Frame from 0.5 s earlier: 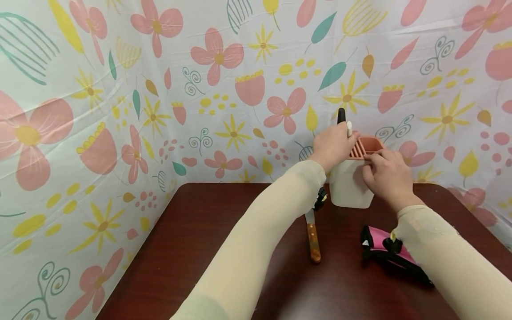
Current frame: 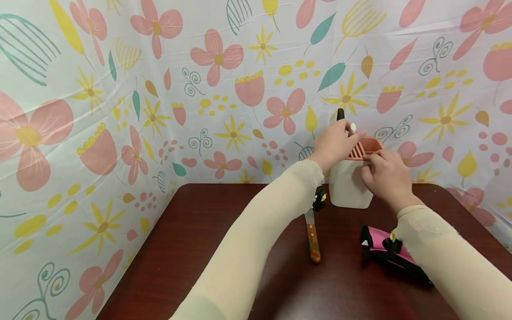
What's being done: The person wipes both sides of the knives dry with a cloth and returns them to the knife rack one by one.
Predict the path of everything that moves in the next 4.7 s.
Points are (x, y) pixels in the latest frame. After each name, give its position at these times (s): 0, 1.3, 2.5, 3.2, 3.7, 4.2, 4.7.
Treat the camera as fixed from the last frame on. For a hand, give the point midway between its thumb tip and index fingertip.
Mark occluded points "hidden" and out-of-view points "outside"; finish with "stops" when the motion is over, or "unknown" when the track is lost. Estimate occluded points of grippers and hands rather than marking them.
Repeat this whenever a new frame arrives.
pink and black glove: (392, 252) (392, 252) (392, 252) (387, 249) (384, 248) (381, 241) (383, 239)
left hand: (367, 134) (365, 127) (349, 149) (319, 234) (321, 236) (319, 234) (319, 228)
right hand: (376, 163) (375, 163) (375, 166) (389, 243) (394, 253) (391, 248) (391, 247)

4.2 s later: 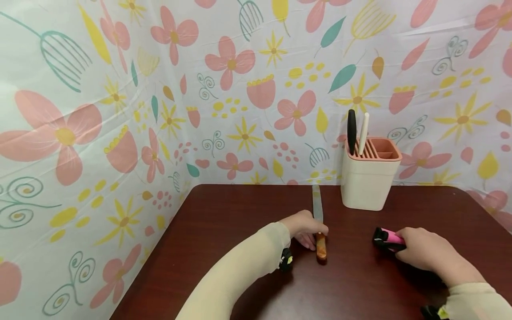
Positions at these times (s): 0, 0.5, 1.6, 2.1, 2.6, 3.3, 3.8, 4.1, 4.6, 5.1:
wooden-handled knife: (319, 222) (315, 220) (307, 208) (301, 205) (299, 204) (297, 204) (295, 206) (295, 208) (294, 208) (296, 213)
pink and black glove: (394, 243) (396, 241) (396, 225) (330, 151) (303, 151) (297, 169) (296, 188) (296, 194) (297, 198) (300, 198)
left hand: (330, 235) (330, 230) (324, 213) (318, 209) (315, 208) (312, 208) (310, 205) (310, 206) (310, 206) (313, 209)
right hand: (405, 251) (405, 249) (399, 217) (337, 154) (311, 154) (305, 171) (307, 191) (303, 196) (308, 203) (307, 205)

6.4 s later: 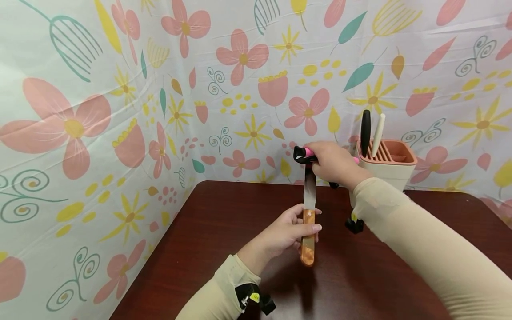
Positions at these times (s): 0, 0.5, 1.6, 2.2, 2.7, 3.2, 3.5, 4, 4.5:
pink and black glove: (310, 156) (311, 160) (314, 192) (317, 206) (322, 215) (328, 217) (333, 220) (340, 168) (316, 156)
left hand: (329, 221) (329, 220) (328, 219) (328, 223) (331, 226) (332, 231) (333, 233) (331, 226) (330, 224)
right hand: (318, 159) (318, 161) (317, 193) (318, 207) (323, 216) (326, 218) (332, 216) (343, 164) (323, 157)

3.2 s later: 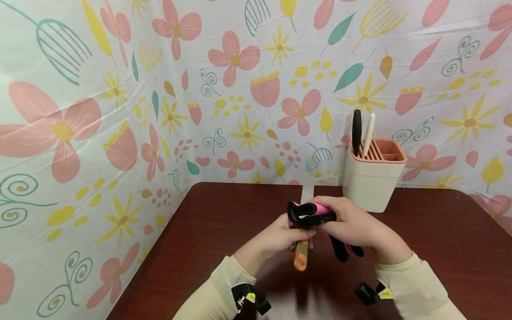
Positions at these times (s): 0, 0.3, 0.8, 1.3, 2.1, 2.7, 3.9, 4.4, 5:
wooden-handled knife: (305, 215) (306, 215) (304, 213) (303, 212) (302, 210) (299, 208) (300, 212) (298, 208) (294, 206)
pink and black glove: (320, 216) (325, 219) (332, 168) (309, 156) (309, 169) (310, 190) (318, 213) (325, 208) (326, 207)
left hand: (325, 230) (326, 231) (323, 224) (322, 222) (320, 219) (317, 217) (321, 218) (314, 217) (304, 208)
right hand: (318, 217) (324, 214) (334, 163) (316, 157) (313, 169) (311, 190) (317, 210) (324, 202) (325, 202)

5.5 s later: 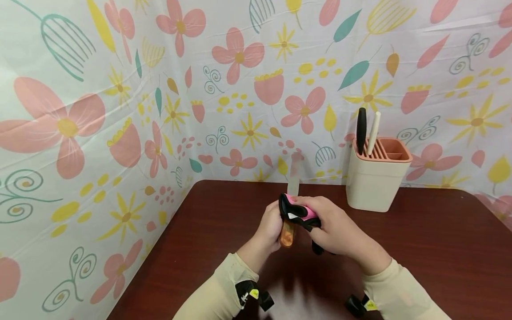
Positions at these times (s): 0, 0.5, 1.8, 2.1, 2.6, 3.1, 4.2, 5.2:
pink and black glove: (306, 215) (302, 232) (306, 215) (301, 220) (300, 230) (299, 239) (309, 215) (299, 231)
right hand: (308, 212) (309, 231) (310, 210) (307, 215) (307, 227) (305, 238) (305, 211) (300, 229)

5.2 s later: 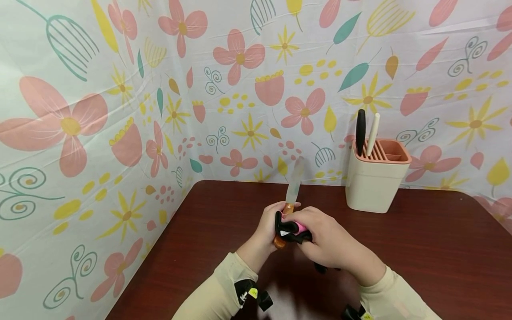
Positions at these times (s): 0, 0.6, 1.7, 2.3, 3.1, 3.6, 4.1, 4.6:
pink and black glove: (298, 231) (295, 236) (320, 225) (324, 221) (323, 208) (309, 151) (303, 154) (301, 158)
right hand: (299, 229) (299, 236) (315, 220) (321, 215) (322, 200) (313, 152) (312, 153) (309, 156)

